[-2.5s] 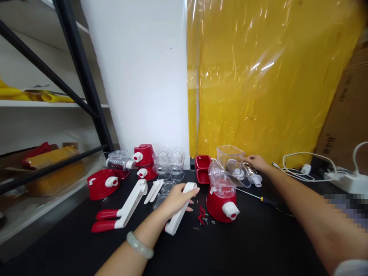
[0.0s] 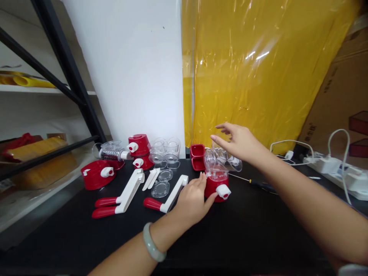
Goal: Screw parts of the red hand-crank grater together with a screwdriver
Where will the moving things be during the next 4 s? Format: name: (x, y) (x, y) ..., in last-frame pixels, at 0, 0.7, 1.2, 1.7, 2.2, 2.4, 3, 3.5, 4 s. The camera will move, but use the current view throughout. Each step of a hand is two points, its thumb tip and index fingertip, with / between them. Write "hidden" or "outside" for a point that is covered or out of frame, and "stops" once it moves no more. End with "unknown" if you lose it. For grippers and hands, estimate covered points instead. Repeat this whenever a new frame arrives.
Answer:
clear plastic grater housing: (219, 159) (218, 159) (217, 159) (218, 157) (227, 159) (230, 160) (229, 161) (251, 141) (251, 159)
red grater base with white knob: (217, 188) (218, 188) (218, 188) (219, 186) (224, 194) (227, 193) (228, 195) (227, 191) (224, 181)
left hand: (216, 196)/(208, 176) (214, 191)/(207, 177) (212, 190)/(206, 176) (215, 190)/(209, 176) (209, 174)/(214, 168) (214, 177)/(219, 173) (216, 179)/(216, 165) (219, 177)/(214, 166) (231, 186)/(219, 163)
right hand: (212, 137)/(215, 129) (212, 143)/(213, 137) (211, 140)/(214, 137) (213, 140)/(214, 136) (220, 140)/(222, 138) (222, 142)/(225, 138) (224, 147)/(223, 140) (254, 121)/(245, 116) (248, 141)/(246, 136)

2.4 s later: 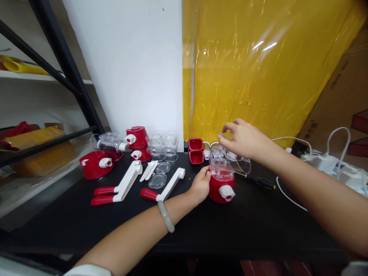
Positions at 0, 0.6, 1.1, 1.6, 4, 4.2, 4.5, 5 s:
clear plastic grater housing: (227, 155) (226, 156) (249, 137) (249, 154) (223, 177) (223, 174) stops
red grater base with white knob: (221, 187) (223, 188) (222, 185) (218, 175) (131, 123) stops
left hand: (209, 171)/(215, 168) (211, 173)/(212, 159) (214, 172)/(211, 161) (225, 180)/(214, 158) (123, 107)/(127, 113) (120, 99)/(112, 99) (149, 142)/(145, 128) (181, 183)/(173, 178)
right hand: (218, 136)/(223, 132) (221, 142)/(220, 135) (252, 116)/(244, 110) (246, 137)/(244, 131) (214, 156)/(220, 152) (215, 154)/(221, 150) (220, 149)/(226, 143) (256, 181)/(255, 176)

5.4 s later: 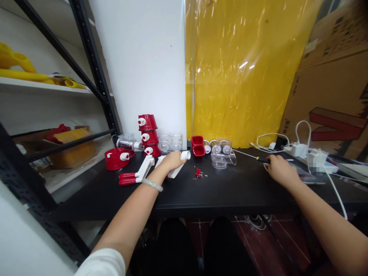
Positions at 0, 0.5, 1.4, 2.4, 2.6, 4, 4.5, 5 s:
white crank handle with red grip: (177, 168) (172, 154) (174, 152) stops
black and yellow screwdriver: (257, 158) (217, 139) (215, 153) (215, 154) (214, 153) (214, 151) stops
left hand: (186, 160)/(182, 159) (179, 143)/(176, 143) (179, 149)/(178, 147) (179, 150)/(178, 145) (180, 151)/(179, 147) stops
right hand: (266, 162)/(267, 160) (224, 150)/(225, 144) (221, 157)/(222, 154) (220, 158)/(221, 156) (231, 148)/(224, 152) (230, 150)/(232, 147) (235, 146)/(231, 149) (234, 148)/(235, 145)

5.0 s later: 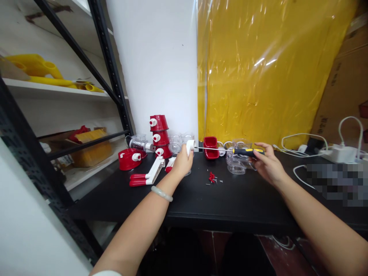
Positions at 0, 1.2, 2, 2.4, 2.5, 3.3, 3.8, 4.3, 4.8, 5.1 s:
right hand: (256, 149)/(256, 146) (248, 154)/(249, 148) (256, 149)/(255, 148) (248, 155)/(257, 145) (251, 154)/(260, 144) (259, 146)/(251, 151) (256, 149)/(254, 148) (252, 153)/(259, 144) (254, 152)/(258, 144) (252, 149)/(248, 153)

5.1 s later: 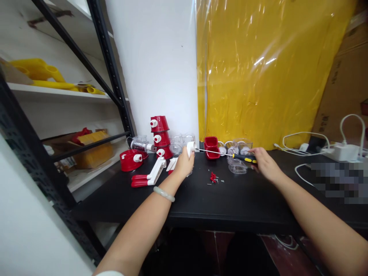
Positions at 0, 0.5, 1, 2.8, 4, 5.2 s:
right hand: (253, 148)/(249, 153) (259, 146)/(259, 144) (254, 151)/(260, 143) (261, 144)/(258, 149) (255, 150)/(260, 146) (259, 147)/(258, 149)

